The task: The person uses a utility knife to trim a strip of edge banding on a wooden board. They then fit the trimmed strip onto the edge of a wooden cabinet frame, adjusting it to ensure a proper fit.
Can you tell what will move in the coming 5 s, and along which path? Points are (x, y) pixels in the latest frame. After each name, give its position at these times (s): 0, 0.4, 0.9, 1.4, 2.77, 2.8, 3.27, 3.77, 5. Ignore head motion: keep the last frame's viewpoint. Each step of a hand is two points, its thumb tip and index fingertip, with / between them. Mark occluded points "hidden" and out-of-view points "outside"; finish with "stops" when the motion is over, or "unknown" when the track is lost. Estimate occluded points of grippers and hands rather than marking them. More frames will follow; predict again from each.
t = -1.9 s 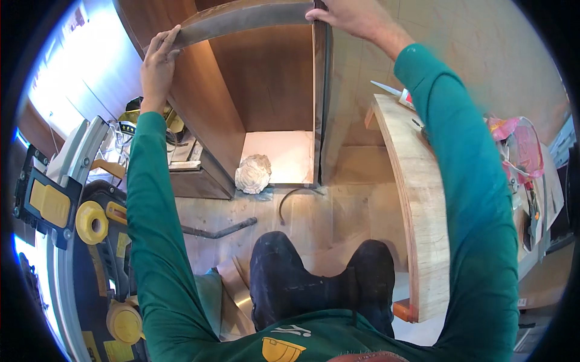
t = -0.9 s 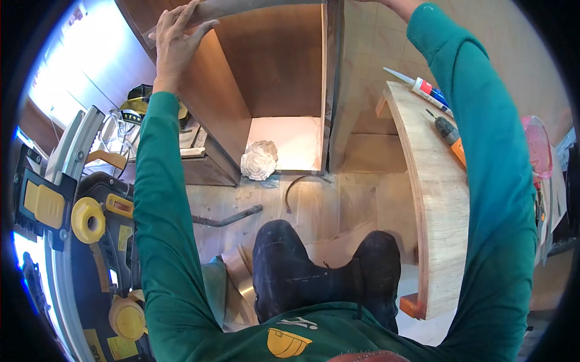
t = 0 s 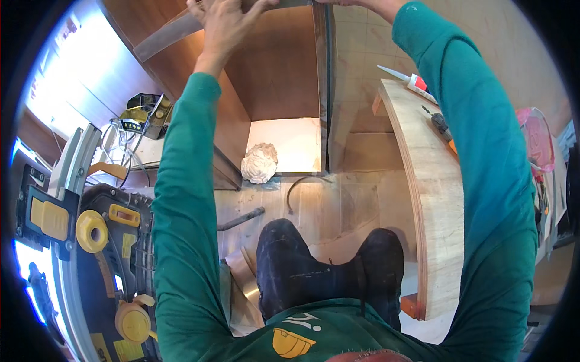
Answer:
right hand: outside outside (282, 34)/(296, 3) (289, 31)/outside (306, 22)/outside (305, 23)/outside (317, 17)/outside (348, 34)/(359, 14) (351, 120)/(356, 102)

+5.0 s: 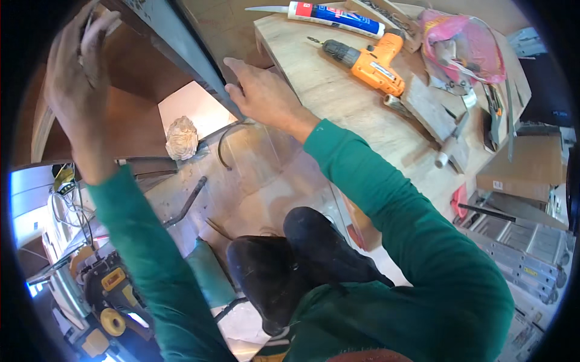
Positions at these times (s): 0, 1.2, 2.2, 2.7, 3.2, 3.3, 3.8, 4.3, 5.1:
metallic edge banding strip: hidden (346, 179) (347, 170) stops
metal file with wooden handle: (456, 134) (424, 277) (372, 273) (371, 268) (379, 266) (376, 275) (379, 265) (384, 265) (377, 278)
right hand: (236, 84)/(236, 60) (419, 273)/(414, 266) (370, 276)/(361, 264) (375, 262)/(364, 252) (380, 261)/(370, 251) stops

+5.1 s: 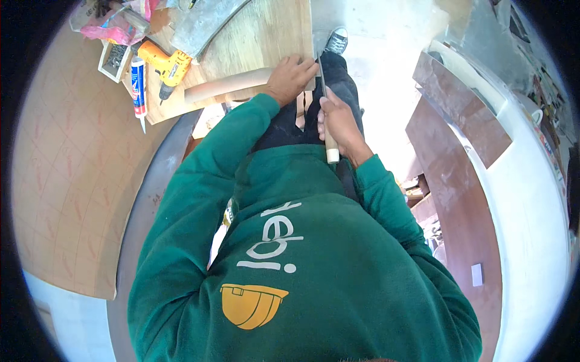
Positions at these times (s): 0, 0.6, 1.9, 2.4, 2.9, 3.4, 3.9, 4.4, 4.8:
metal file with wooden handle: (326, 107) (325, 108) (323, 100) (322, 101) (338, 90) (323, 100) (321, 87) (324, 96) (321, 85)
right hand: (320, 94)/(317, 83) (320, 94)/(317, 83) (319, 91)/(313, 81) (321, 89)/(312, 82) (336, 81)/(336, 72) (321, 88)/(323, 76) (320, 80)/(320, 67) (322, 84)/(316, 73) (320, 83)/(320, 69)

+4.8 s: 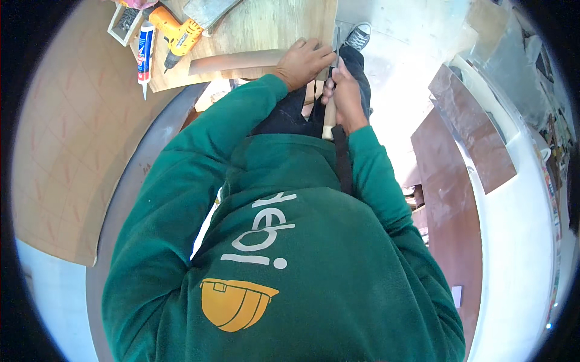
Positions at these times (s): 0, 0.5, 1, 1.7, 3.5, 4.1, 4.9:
metallic edge banding strip: (259, 58) (259, 60) (260, 62) (260, 59) (260, 62) (261, 63) (255, 71)
metal file with wooden handle: (333, 80) (332, 83) (331, 99) (330, 84) (330, 91) (328, 97) (384, 83)
right hand: (334, 77)/(335, 63) (332, 77)/(333, 65) (332, 86)/(332, 72) (332, 76)/(333, 63) (332, 78)/(332, 65) (331, 83)/(330, 69) (383, 74)/(377, 75)

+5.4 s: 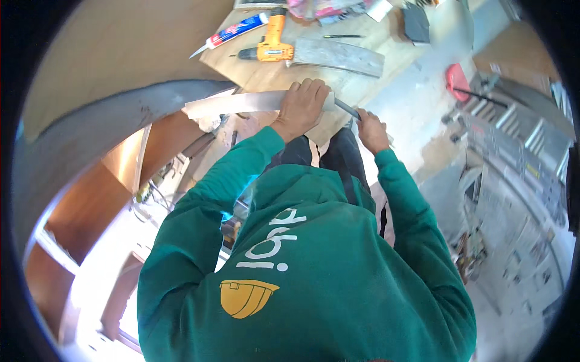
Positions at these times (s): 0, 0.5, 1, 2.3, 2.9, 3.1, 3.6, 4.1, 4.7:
metallic edge banding strip: (258, 101) (247, 156) (221, 169) (222, 187) (232, 180) (232, 179) (225, 170) (235, 132) (199, 127)
metal file with wooden handle: (361, 118) (329, 75) (300, 78) stops
left hand: (320, 106)/(326, 90) (287, 97)/(263, 91) (251, 113)/(224, 111) (235, 155)/(213, 159) (247, 153)/(224, 148) (248, 154)/(224, 147) (253, 152)/(215, 145) (228, 151)/(237, 144) (188, 155)/(185, 155)
right hand: (360, 122)/(359, 113) (330, 75)/(329, 68) (237, 90)/(238, 91) (225, 155)/(228, 152) (227, 134)/(236, 139) (233, 139)/(241, 141) (240, 144)/(247, 141) (251, 104)/(255, 101) (222, 93)/(221, 90)

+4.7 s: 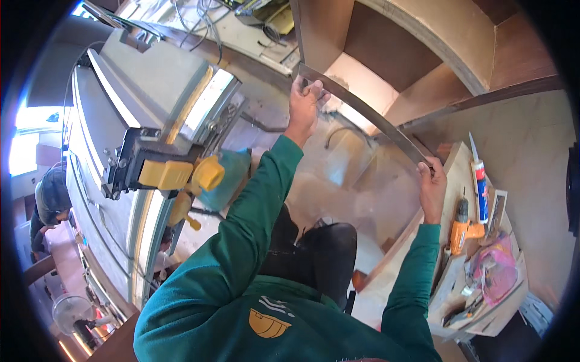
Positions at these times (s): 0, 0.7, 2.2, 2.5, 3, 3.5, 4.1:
metallic edge banding strip: (372, 116) (401, 36) (410, 0) outside (416, 1) (401, 7) (407, 3)
left hand: (319, 83)/(311, 73) outside outside outside outside (451, 39)/(461, 24) (445, 33)/(454, 22)
right hand: (421, 164)/(422, 160) (452, 123)/(454, 116) (482, 74)/(490, 63) (484, 67)/(495, 65) (493, 82)/(499, 71) (490, 73)/(499, 66) (478, 73)/(486, 76)

